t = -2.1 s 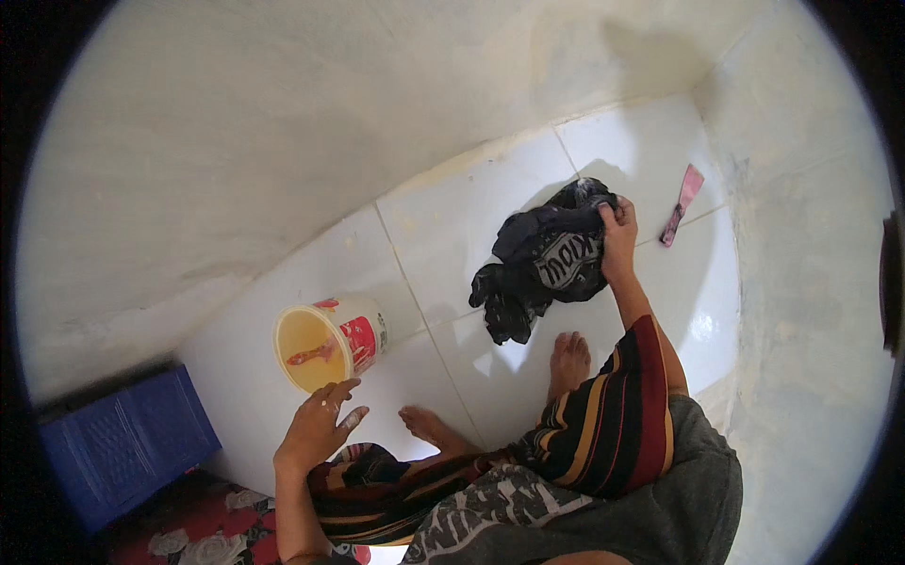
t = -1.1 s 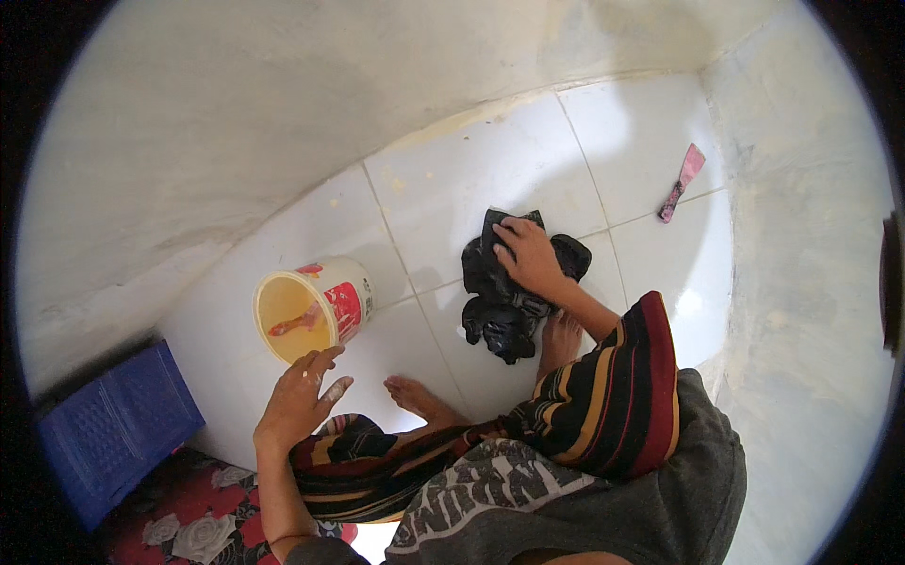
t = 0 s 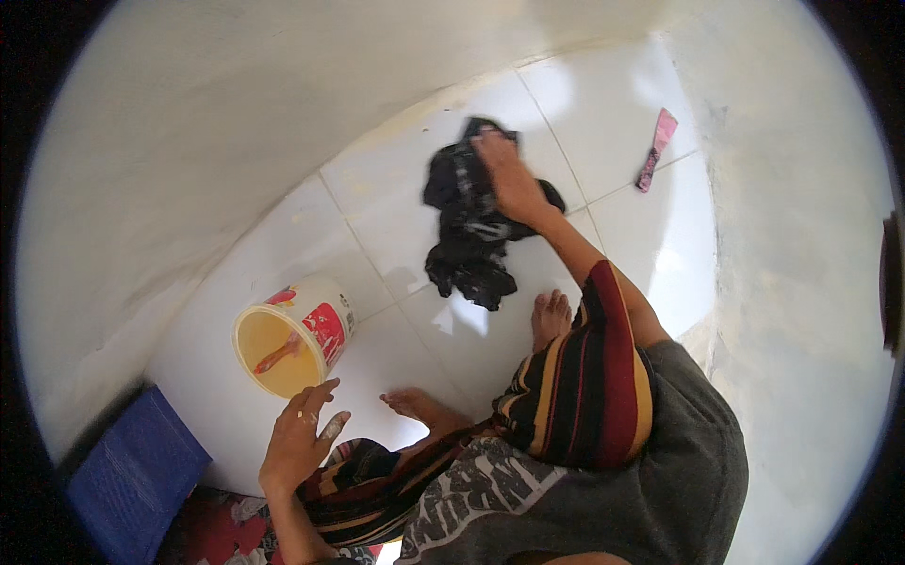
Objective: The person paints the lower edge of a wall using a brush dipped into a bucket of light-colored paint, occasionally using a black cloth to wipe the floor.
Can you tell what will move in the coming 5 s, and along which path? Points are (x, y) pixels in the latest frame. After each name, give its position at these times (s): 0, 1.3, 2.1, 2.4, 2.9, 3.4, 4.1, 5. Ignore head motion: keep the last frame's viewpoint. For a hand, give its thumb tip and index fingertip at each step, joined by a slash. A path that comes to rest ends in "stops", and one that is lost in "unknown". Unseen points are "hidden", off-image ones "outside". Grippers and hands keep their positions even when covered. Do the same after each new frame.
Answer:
black cloth: (477, 215) (490, 199) (504, 232) (506, 169) (438, 186) (452, 174) (408, 278) (451, 315)
pink putty scraper: (656, 148) (656, 148) (656, 148) (656, 148) (656, 148) (656, 148) (656, 148) (614, 103)
left hand: (347, 417)/(332, 384) (348, 420)/(325, 382) (342, 429)/(323, 386) (340, 429)/(321, 387) (337, 431)/(318, 391) (335, 434)/(316, 397) (329, 438)/(310, 398) (332, 449)/(309, 400)
right hand: (496, 176)/(482, 138) (510, 154)/(505, 122) (532, 182)/(521, 165) (531, 117)/(525, 96) (440, 126)/(423, 109) (488, 113)/(483, 96) (379, 247)/(358, 239) (615, 136)/(615, 113)

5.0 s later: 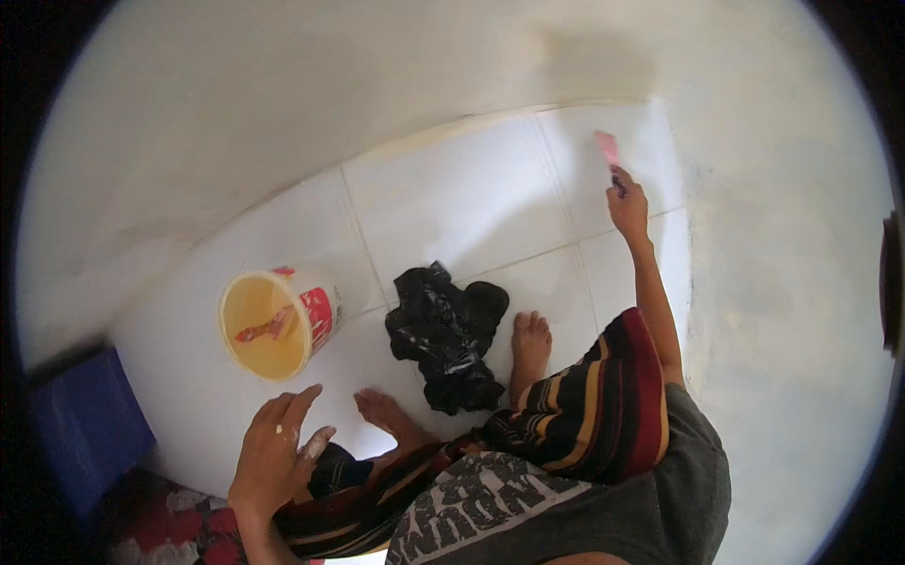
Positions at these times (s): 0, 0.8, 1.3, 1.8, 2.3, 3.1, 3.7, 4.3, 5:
pink putty scraper: (612, 161) (506, 144) (514, 141) (513, 138) (514, 140) (517, 130) (506, 122) (513, 128) (523, 119)
left hand: (330, 435)/(314, 390) (344, 427)/(332, 380) (338, 422)/(323, 380) (329, 429)/(314, 388) stops
right hand: (610, 189)/(613, 168) (515, 162)/(512, 156) (520, 160)/(518, 153) (522, 156)/(518, 148) (524, 159)/(521, 151) (525, 145)/(522, 140) (515, 144)/(517, 140) (524, 148)/(523, 144) (530, 146)/(532, 141)

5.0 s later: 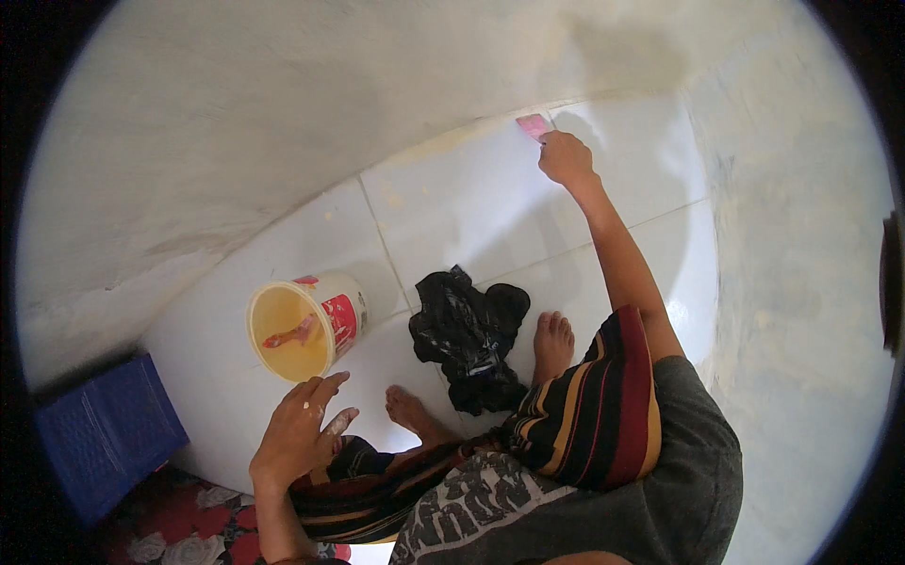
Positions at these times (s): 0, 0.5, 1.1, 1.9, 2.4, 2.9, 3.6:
pink putty scraper: (542, 134) (540, 133) (544, 140) (579, 139) (552, 159) (565, 164) (483, 95)
right hand: (549, 160)/(550, 156) (548, 154)/(549, 151) (556, 161)/(555, 157) (586, 141)/(579, 127) (570, 180)/(571, 158) (586, 185)/(578, 159) (520, 177)/(522, 173)

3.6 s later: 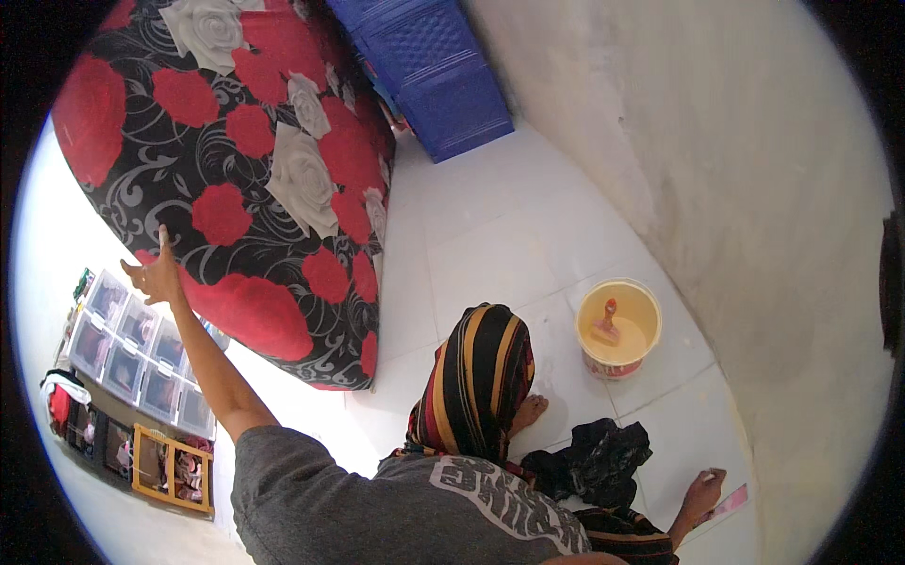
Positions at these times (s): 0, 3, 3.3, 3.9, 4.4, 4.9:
pink putty scraper: (723, 507) (723, 507) (723, 507) (765, 456) (761, 398) (768, 404)
right hand: (710, 471)/(713, 472) (706, 433)/(719, 411) (761, 455)/(789, 442) (763, 476)/(771, 457) (766, 399)/(764, 397) (765, 410)/(766, 404)

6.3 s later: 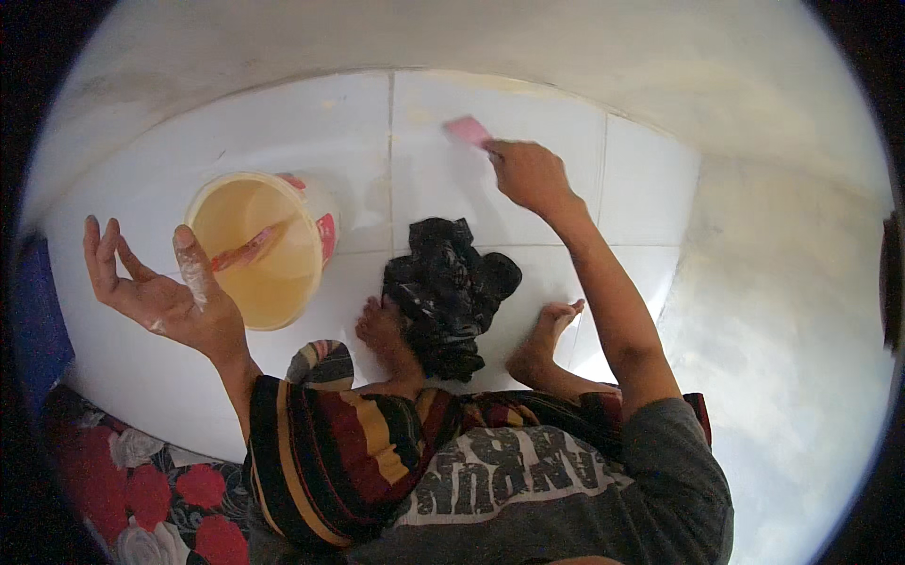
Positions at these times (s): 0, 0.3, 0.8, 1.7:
pink putty scraper: (478, 138) (455, 195) (450, 150) (442, 141)
left hand: (172, 220)/(104, 225) (173, 218)/(113, 222) (178, 207)/(114, 206) (197, 200)/(134, 191)
right hand: (497, 163)/(489, 152) (472, 220)/(465, 201) (466, 181)/(464, 169) (455, 164)/(448, 152)

